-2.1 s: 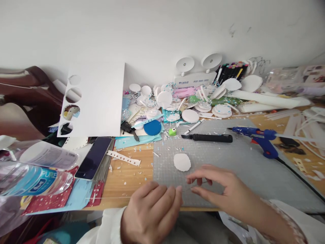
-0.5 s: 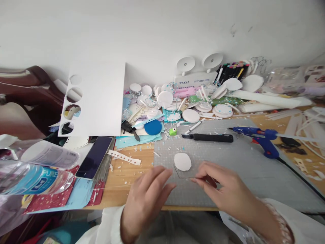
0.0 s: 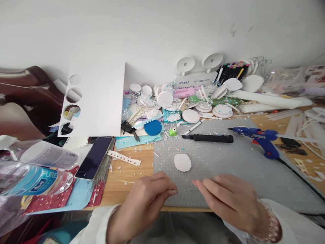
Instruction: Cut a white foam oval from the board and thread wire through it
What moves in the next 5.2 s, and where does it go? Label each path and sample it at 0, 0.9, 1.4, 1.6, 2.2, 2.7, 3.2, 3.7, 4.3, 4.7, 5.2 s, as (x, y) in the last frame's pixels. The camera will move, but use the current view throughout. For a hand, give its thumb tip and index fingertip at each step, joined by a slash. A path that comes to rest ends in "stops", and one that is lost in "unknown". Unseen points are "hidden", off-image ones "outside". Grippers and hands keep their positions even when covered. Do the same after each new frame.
thin metal wire: (177, 190) (175, 192) (175, 189) (174, 190) (178, 191) (170, 170) (171, 172) (172, 167) (168, 160) (168, 141) (169, 143)
left hand: (171, 186)/(178, 191) (171, 191)/(173, 201) (175, 194)/(173, 197) (170, 188)/(170, 199) (173, 195)/(178, 194) (169, 171)/(167, 176) (166, 176)/(170, 172) (167, 169)/(168, 161) (165, 158)/(164, 162) (161, 145)/(167, 138) (165, 144)/(168, 144)
right hand: (202, 183)/(197, 190) (204, 186)/(194, 189) (204, 185)/(195, 191) (209, 200)/(192, 196) (197, 198)/(196, 198) (194, 169)/(186, 168) (189, 166)/(194, 173) (196, 164)/(199, 174) (191, 163)/(190, 171) (185, 144)/(183, 143) (191, 145)/(185, 147)

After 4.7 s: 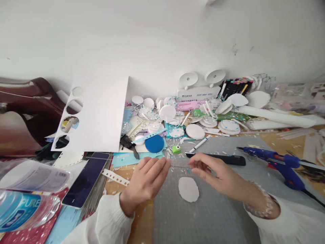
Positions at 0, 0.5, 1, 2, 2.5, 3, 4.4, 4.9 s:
thin metal wire: (174, 166) (174, 168) (172, 166) (172, 170) (174, 177) (176, 178) (174, 171) (172, 168)
left hand: (165, 171)/(172, 163) (170, 169)/(173, 168) (160, 169)/(167, 163) (161, 168)/(168, 164) (173, 176)/(172, 180) (165, 179)/(173, 175) (165, 170)/(171, 166) (167, 171)/(170, 169)
right hand: (193, 170)/(191, 169) (200, 171)/(193, 173) (194, 171)/(190, 170) (190, 173)/(191, 176) (199, 170)/(197, 169) (197, 171)/(203, 179) (196, 175)/(197, 181) (196, 175)/(184, 171)

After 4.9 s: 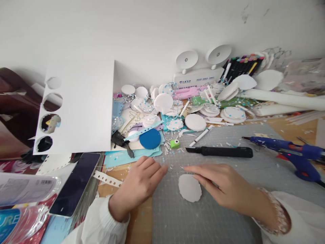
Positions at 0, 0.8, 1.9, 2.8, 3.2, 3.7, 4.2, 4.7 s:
thin metal wire: (170, 169) (170, 174) (169, 174) (170, 177) (176, 176) (181, 182) (181, 187) (181, 189)
left hand: (164, 174)/(167, 170) (163, 174)/(166, 171) (159, 173)/(164, 170) (161, 175)/(164, 174) (170, 181)/(175, 174) (176, 186)/(179, 181) (174, 189)/(179, 188) (175, 188)/(177, 188)
right hand: (197, 175)/(184, 171) (197, 178)/(191, 184) (195, 181)/(187, 179) (199, 179)/(195, 185) (195, 176)/(189, 181) (190, 184)/(187, 184) (191, 187)/(189, 193) (190, 189)/(186, 194)

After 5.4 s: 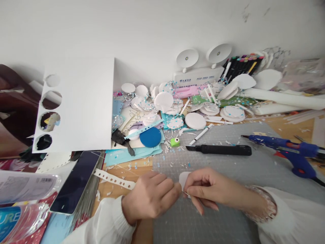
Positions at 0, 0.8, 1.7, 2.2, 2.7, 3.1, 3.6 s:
thin metal wire: (182, 192) (183, 194) (182, 194) (183, 189) (112, 173) stops
left hand: (178, 190)/(177, 190) (179, 193)/(178, 191) (177, 195)/(177, 193) (179, 190)/(179, 187) (179, 197)/(182, 192) (179, 197)/(180, 195) (181, 191)/(180, 187)
right hand: (184, 190)/(188, 199) (185, 192)/(186, 201) (183, 196)/(189, 203) (187, 191)/(186, 197) (188, 196)/(190, 202) (188, 200)/(190, 201) (187, 189)/(193, 196)

